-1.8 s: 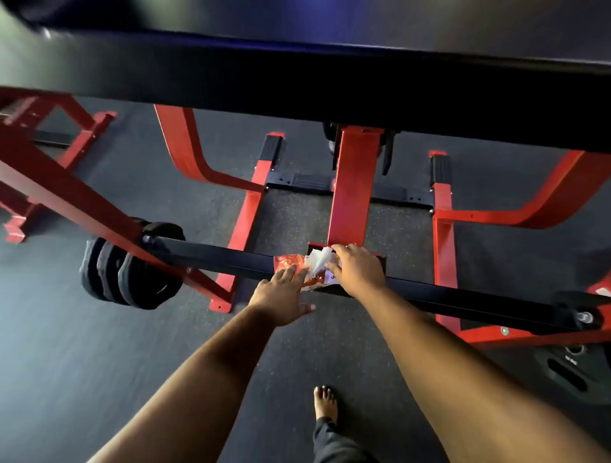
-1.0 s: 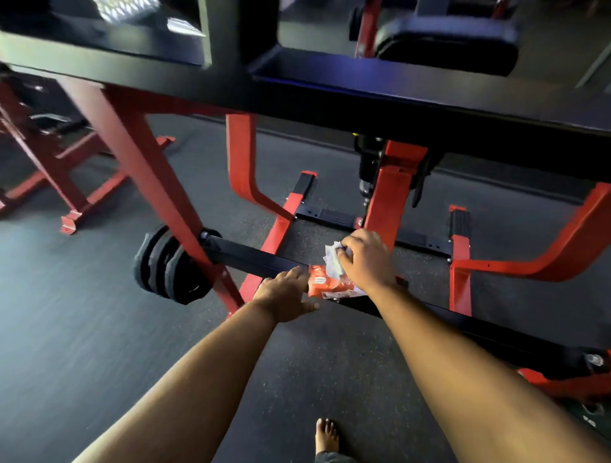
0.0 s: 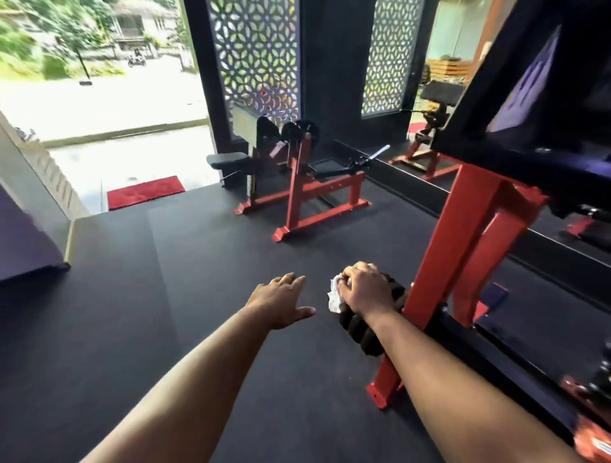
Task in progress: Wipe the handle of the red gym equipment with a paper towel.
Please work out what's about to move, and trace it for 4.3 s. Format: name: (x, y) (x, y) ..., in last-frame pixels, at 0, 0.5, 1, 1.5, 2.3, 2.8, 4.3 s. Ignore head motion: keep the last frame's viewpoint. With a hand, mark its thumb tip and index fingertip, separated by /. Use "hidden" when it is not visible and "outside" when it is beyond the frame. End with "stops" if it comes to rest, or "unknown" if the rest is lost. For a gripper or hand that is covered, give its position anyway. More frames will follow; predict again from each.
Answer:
white paper towel: (336, 294) (314, 230) (302, 181) (330, 157) (370, 129) (397, 121) (393, 98)
left hand: (315, 309)/(303, 273) (294, 234)/(286, 212) (284, 179)/(283, 164) (316, 153)/(317, 142) (358, 125)/(359, 119) (387, 119)/(387, 115) (390, 100)/(384, 99)
right hand: (343, 283)/(349, 286) (317, 220)/(322, 221) (306, 172)/(309, 174) (334, 148)/(337, 151) (375, 123)/(377, 126) (401, 116)/(402, 119) (394, 94)/(395, 96)

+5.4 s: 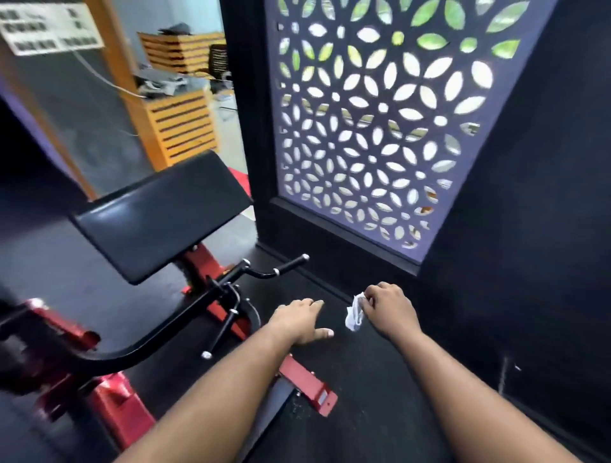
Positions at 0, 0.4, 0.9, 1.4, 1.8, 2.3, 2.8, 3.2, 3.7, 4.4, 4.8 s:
white paper towel: (355, 312) (319, 277) (276, 259) (259, 254) (261, 242) (267, 227) (264, 212) (272, 232) (302, 268) (295, 266) (272, 275)
left hand: (331, 331)/(319, 298) (300, 302)/(278, 281) (277, 275)/(258, 263) (243, 266)/(248, 263) (252, 244)/(252, 249) (250, 217)/(253, 234) (257, 218)/(260, 211) (263, 228)/(265, 224) (282, 280)/(273, 273) (259, 292)/(254, 275) (259, 291)/(250, 273)
right hand: (362, 297)/(366, 304) (323, 262)/(327, 269) (280, 246)/(289, 249) (264, 233)/(269, 238) (262, 241)/(251, 216) (268, 224)/(267, 227) (269, 214)/(263, 212) (277, 210)/(270, 214) (304, 267)/(297, 266) (302, 274)/(292, 261) (267, 277)/(271, 273)

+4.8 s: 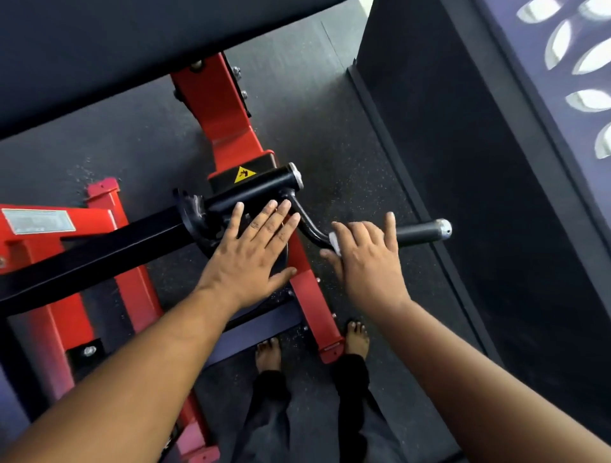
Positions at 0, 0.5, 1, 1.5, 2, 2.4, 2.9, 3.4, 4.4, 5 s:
white paper towel: (339, 242) (335, 245) (381, 227) (384, 234) (355, 240) (355, 246) (354, 252) (380, 243) (404, 219) (374, 234)
right hand: (324, 249)/(342, 228) (325, 273)/(335, 228) (390, 245)/(375, 220) (340, 273)/(372, 222) (331, 241)/(362, 241) (324, 247)/(355, 240) (324, 265)/(348, 236) (352, 255)/(376, 228) (435, 204)/(408, 211) (414, 204)/(389, 218)

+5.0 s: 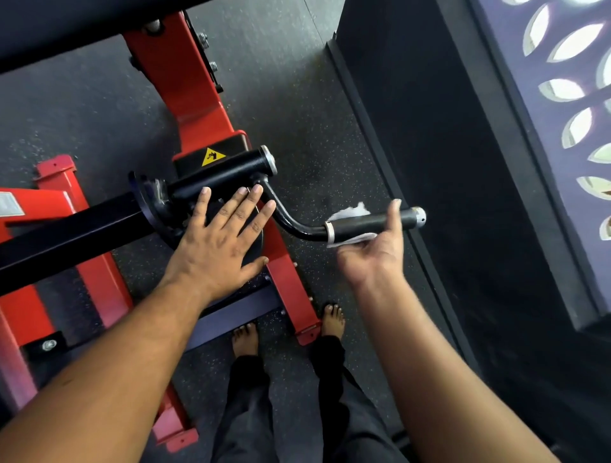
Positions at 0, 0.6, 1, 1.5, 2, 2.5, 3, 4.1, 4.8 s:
white paper towel: (350, 222) (376, 211) (380, 208) (372, 213) (370, 220) (390, 214) (357, 221) (376, 221) (308, 219)
right hand: (390, 192)/(365, 205) (416, 195)/(389, 207) (396, 191)/(387, 196) (359, 226)/(361, 205) (331, 263)/(358, 217) (329, 252)/(366, 207) (303, 265)/(331, 218) (350, 219)/(379, 220) (284, 261)/(288, 216)

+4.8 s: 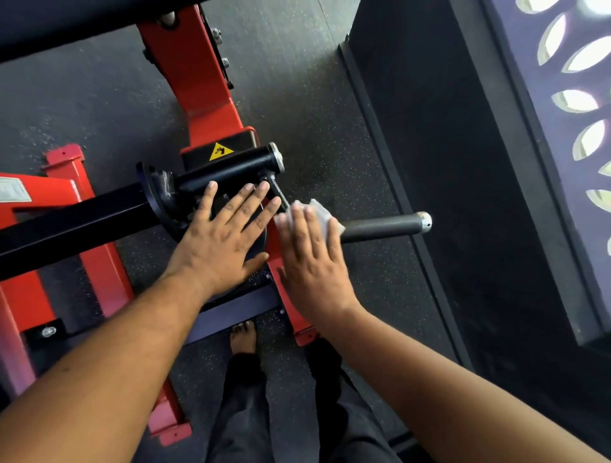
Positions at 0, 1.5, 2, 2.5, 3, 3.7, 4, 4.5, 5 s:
white paper towel: (313, 219) (366, 224) (403, 218) (318, 220) (331, 225) (202, 261) (205, 264) (155, 303) hidden
left hand: (269, 251)/(270, 194) (260, 248)/(264, 191) (255, 248)/(265, 191) (257, 247)/(264, 192) (259, 246)/(263, 196) (139, 336)/(117, 296) (114, 361)/(90, 324) (119, 346)/(106, 310) (124, 342)/(116, 313)
right hand: (287, 260)/(293, 214) (329, 265)/(355, 219) (350, 250)/(386, 216) (336, 252)/(308, 229) (372, 245)/(323, 233) (182, 319)/(203, 255) (176, 310)/(172, 269) (134, 315)/(180, 290) (129, 294)/(159, 292)

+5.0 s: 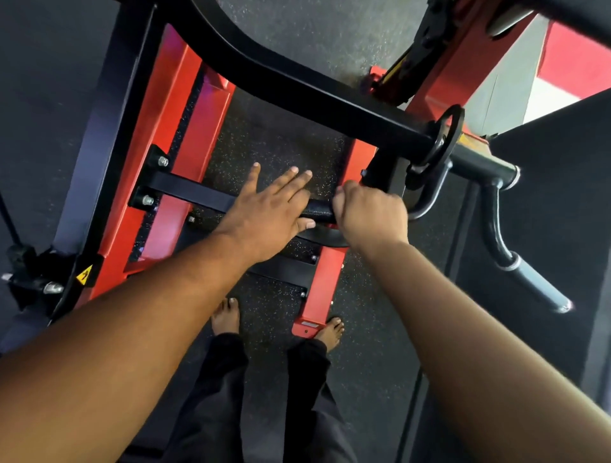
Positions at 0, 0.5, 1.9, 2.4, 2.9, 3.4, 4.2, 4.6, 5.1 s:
white paper towel: hidden hidden (360, 212) (342, 221) (370, 207) (372, 209) (366, 212) (356, 212) (362, 214)
left hand: (310, 219)/(302, 192) (310, 218)/(301, 189) (286, 216)/(292, 173) (315, 217)/(320, 169) (328, 221)/(332, 180) (329, 219)/(333, 177) (328, 219)/(333, 178) (327, 219)/(332, 177) (320, 220)/(332, 176)
right hand: (346, 187)/(355, 203) (323, 196)/(332, 206) (329, 219)/(349, 200) (353, 247)/(335, 205) (434, 213)/(384, 189) (432, 216)/(375, 187) (426, 205)/(371, 190) (402, 194)/(361, 191) (432, 213)/(376, 191)

